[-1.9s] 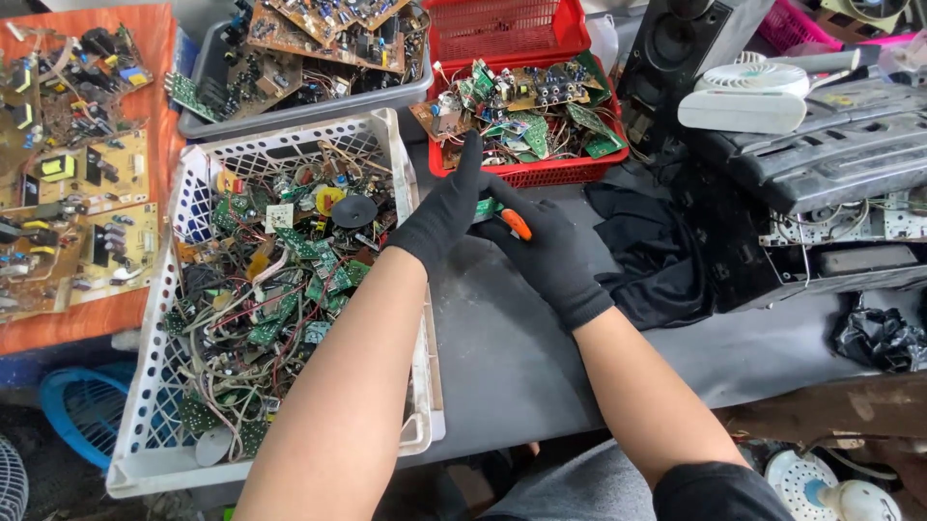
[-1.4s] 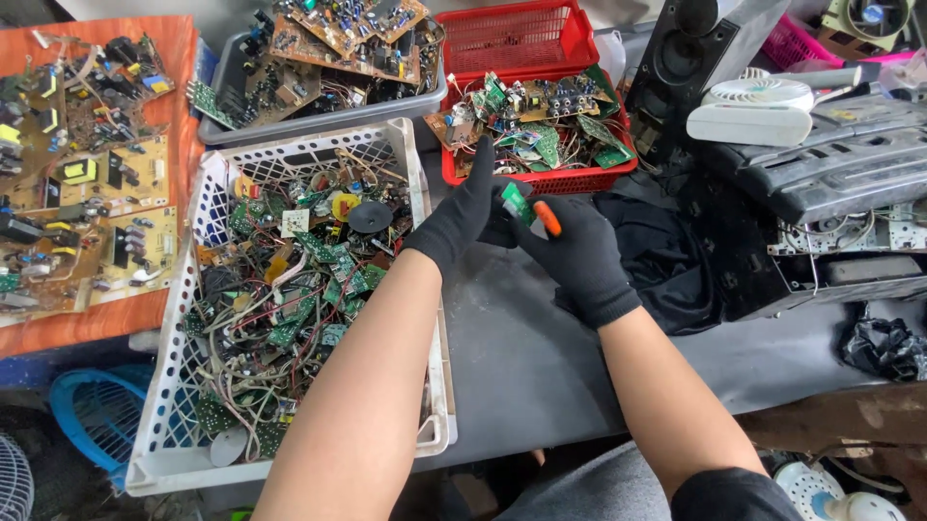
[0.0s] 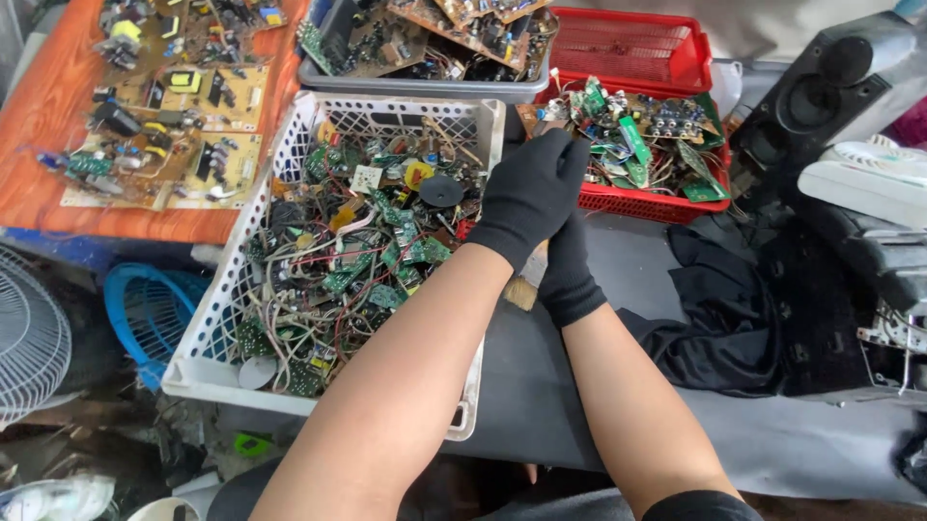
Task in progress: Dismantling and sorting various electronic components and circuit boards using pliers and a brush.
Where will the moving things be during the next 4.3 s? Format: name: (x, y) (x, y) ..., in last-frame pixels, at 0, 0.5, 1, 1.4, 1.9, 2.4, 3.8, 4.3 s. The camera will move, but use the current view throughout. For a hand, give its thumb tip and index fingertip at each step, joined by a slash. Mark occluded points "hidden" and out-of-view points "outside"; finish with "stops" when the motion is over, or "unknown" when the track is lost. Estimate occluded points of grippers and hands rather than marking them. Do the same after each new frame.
orange-handled brush: (532, 272) (522, 262) (514, 255) (512, 251) (511, 253) (514, 251) (511, 203) (448, 164)
white plastic crate of circuit boards: (355, 253) (373, 271) (372, 272) (371, 270) (368, 270) (372, 268) (344, 266) (344, 266)
small brown circuit board with knobs and wires: hidden hidden hidden hidden hidden hidden (410, 183) (374, 177)
left hand: (584, 142)/(563, 173) (469, 175)/(447, 185) (368, 254)/(348, 223) (366, 254)/(340, 208) (351, 294)/(336, 281) (352, 258)/(351, 216) (376, 162)/(392, 130) (327, 146)/(361, 128)
right hand: (562, 195)/(545, 213) (545, 196)/(497, 192) (522, 215)/(492, 188) (492, 241)/(494, 194) (492, 243)/(493, 193) (494, 243)/(495, 195) (469, 195)/(474, 158) (396, 170)/(404, 164)

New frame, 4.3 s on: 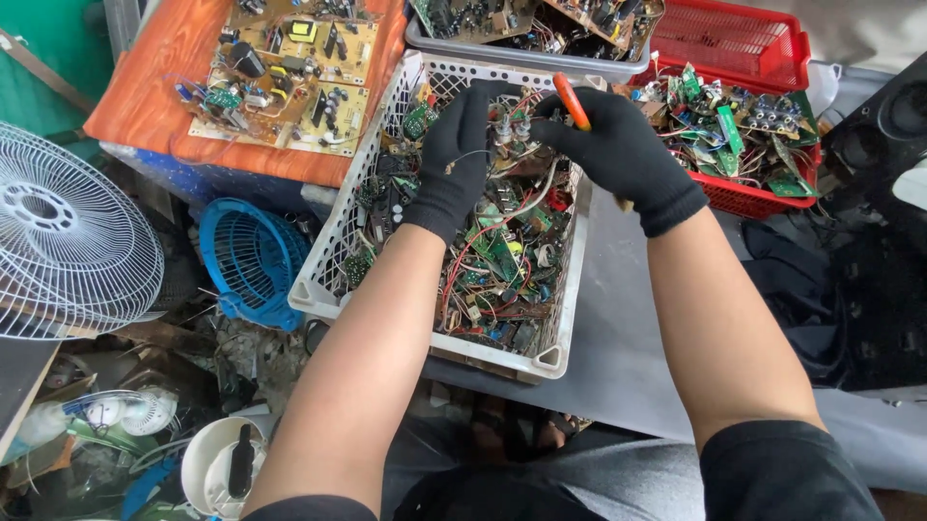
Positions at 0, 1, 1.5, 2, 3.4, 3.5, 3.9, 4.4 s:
orange-handled brush: (584, 124) (609, 71) (534, 69) (528, 81) (497, 105) (498, 104) (520, 102) (505, 108)
small brown circuit board with knobs and wires: (510, 130) (542, 68) (479, 67) (471, 84) (432, 60) (439, 59) (442, 64) (445, 76)
left hand: (480, 95)/(501, 84) (447, 96)/(449, 103) (454, 88)/(443, 71) (477, 114)/(461, 88) (418, 98)/(422, 78) (426, 97)/(425, 74) (429, 90)/(429, 78) (423, 93)/(430, 79)
right hand: (537, 125)/(537, 121) (568, 49)/(562, 87) (498, 44)/(500, 95) (488, 66)/(508, 109) (452, 112)/(462, 88) (457, 111)/(466, 93) (468, 92)/(477, 91) (460, 106)/(466, 72)

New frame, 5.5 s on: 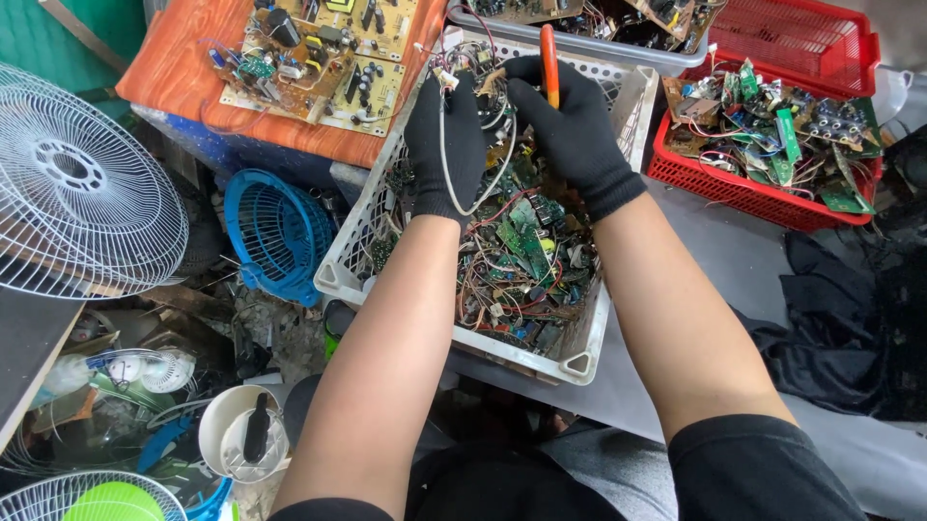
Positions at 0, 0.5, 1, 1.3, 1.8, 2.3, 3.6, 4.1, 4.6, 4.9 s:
orange-handled brush: (552, 98) (545, 109) (603, 80) (593, 77) (608, 76) (610, 75) (591, 91) (578, 93) (572, 98) (551, 109)
small brown circuit board with knobs and wires: (481, 78) (483, 76) (517, 54) (522, 67) (509, 51) (514, 53) (539, 73) (532, 78) (526, 72) (505, 95)
left hand: (466, 80)/(461, 83) (468, 77)/(467, 79) (514, 80)/(492, 69) (531, 121)/(522, 92) (471, 81)/(463, 72) (466, 81)/(458, 69) (536, 89)/(511, 62) (536, 91)/(520, 66) (525, 87)/(505, 64) (534, 91)/(504, 93)
right hand: (510, 86)/(506, 76) (501, 109)/(507, 97) (562, 52)/(563, 56) (554, 60)/(558, 71) (570, 51)/(576, 52) (567, 54)/(563, 67) (548, 83)/(552, 66) (542, 89)/(550, 96) (527, 80)/(519, 86) (529, 101)/(523, 100)

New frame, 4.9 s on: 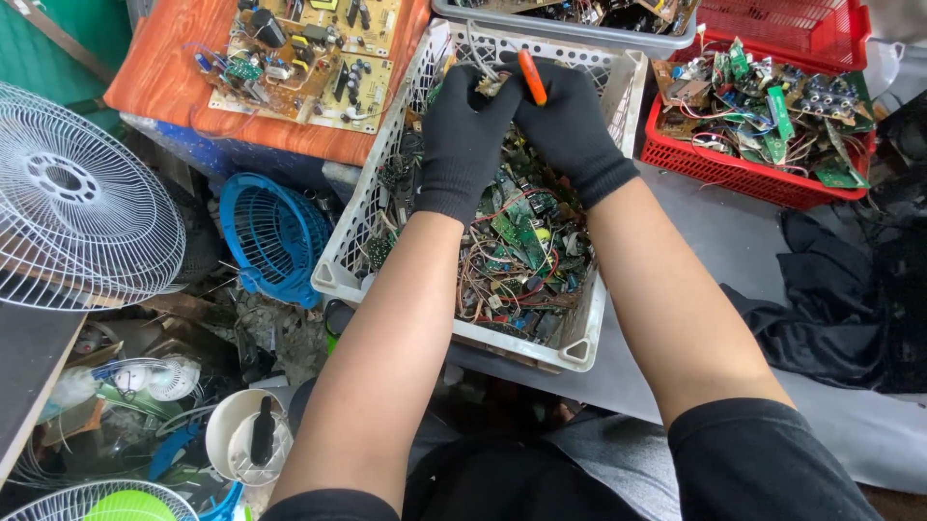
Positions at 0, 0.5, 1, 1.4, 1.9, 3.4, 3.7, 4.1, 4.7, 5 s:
orange-handled brush: (539, 95) (536, 99) (520, 103) (515, 106) (535, 104) (600, 67) (631, 87) (627, 82) (627, 80) (601, 78)
small brown circuit board with knobs and wires: (491, 84) (492, 94) (483, 88) (470, 85) (478, 83) (494, 61) (490, 71) (463, 65) (444, 64) (456, 64)
left hand: (519, 78)/(490, 82) (513, 91)/(484, 107) (494, 87)/(473, 88) (482, 83)/(465, 79) (486, 76)/(487, 89) (489, 83)/(486, 59) (479, 84)/(484, 69) (451, 77)/(456, 65) (429, 77)/(431, 65) (438, 78)/(445, 67)
right hand: (516, 89)/(510, 88) (516, 101)/(516, 112) (498, 97)/(511, 127) (494, 108)/(511, 131) (490, 102)/(523, 127) (577, 43)/(578, 17) (638, 39)/(671, 1) (628, 25)/(653, 13) (615, 54)/(622, 17) (566, 54)/(569, 13)

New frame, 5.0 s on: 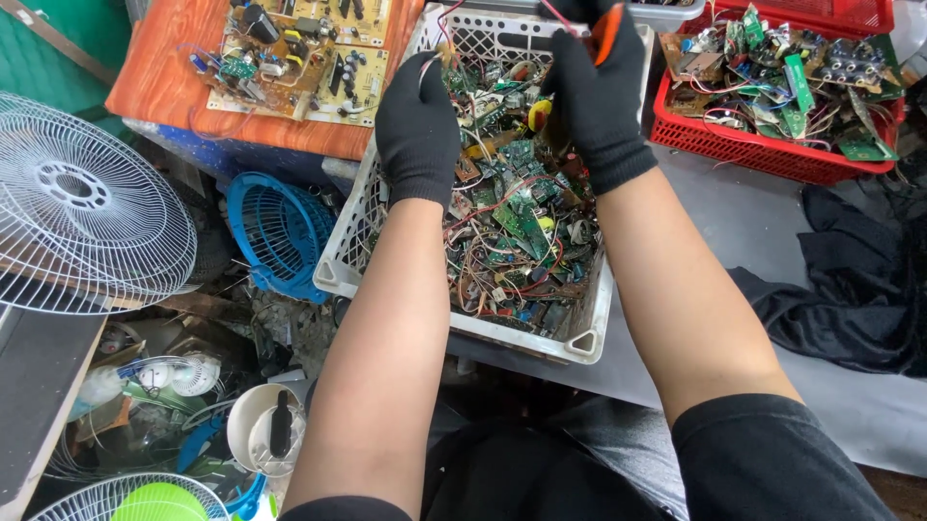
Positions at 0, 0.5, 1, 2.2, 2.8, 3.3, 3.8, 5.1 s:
orange-handled brush: (598, 58) (549, 68) (563, 57) (565, 60) (570, 57) (567, 61) stops
small brown circuit board with knobs and wires: (446, 52) (488, 60) (504, 43) (499, 54) (503, 60) (506, 68) stops
left hand: (429, 67)/(436, 55) (475, 74)/(479, 49) (510, 75)/(491, 30) (487, 67)/(484, 46) (493, 69)/(489, 53) (492, 67)/(495, 53) (496, 69)/(501, 56) (496, 63)/(511, 60)
right hand: (560, 35)/outside (500, 44)/(496, 45) (519, 37)/(509, 22) (512, 43)/(519, 62) (515, 56)/(518, 71) (514, 67)/(507, 67) (513, 68)/(520, 83) (516, 65)/(522, 75)

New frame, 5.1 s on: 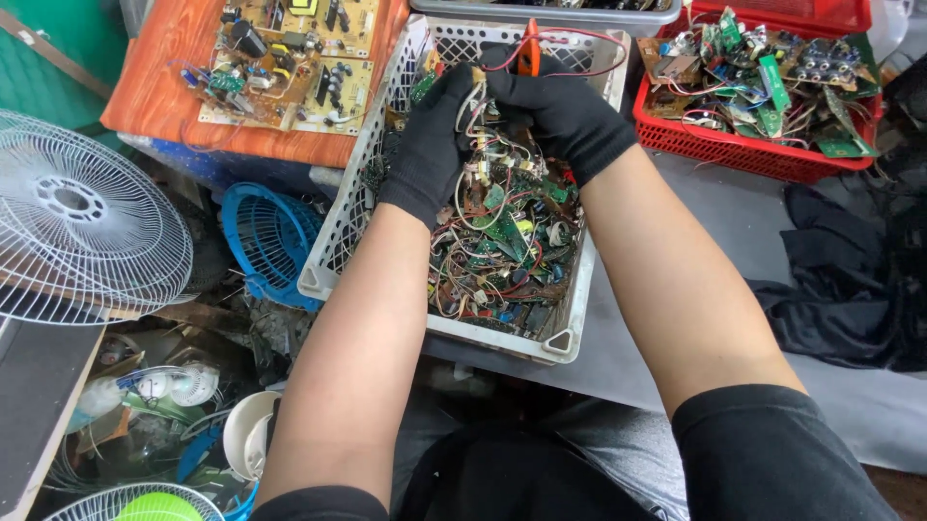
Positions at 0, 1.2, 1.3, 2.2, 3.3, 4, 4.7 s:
orange-handled brush: (533, 69) (554, 68) (542, 76) (530, 83) (518, 90) (515, 89) (595, 44)
small brown circuit board with knobs and wires: (479, 78) (495, 61) (498, 59) (480, 96) (468, 97) (471, 93) (513, 92)
left hand: (468, 71)/(486, 68) (466, 79)/(482, 54) (471, 81)/(488, 52) (468, 77)/(478, 82) (447, 77)/(428, 129) (452, 69)/(429, 125) (520, 108)/(495, 111)
right hand: (487, 73)/(495, 82) (510, 56)/(512, 59) (495, 67)/(495, 51) (471, 91)/(473, 83) (463, 105)/(478, 108) (469, 93)/(483, 97) (545, 14)/(551, 29)

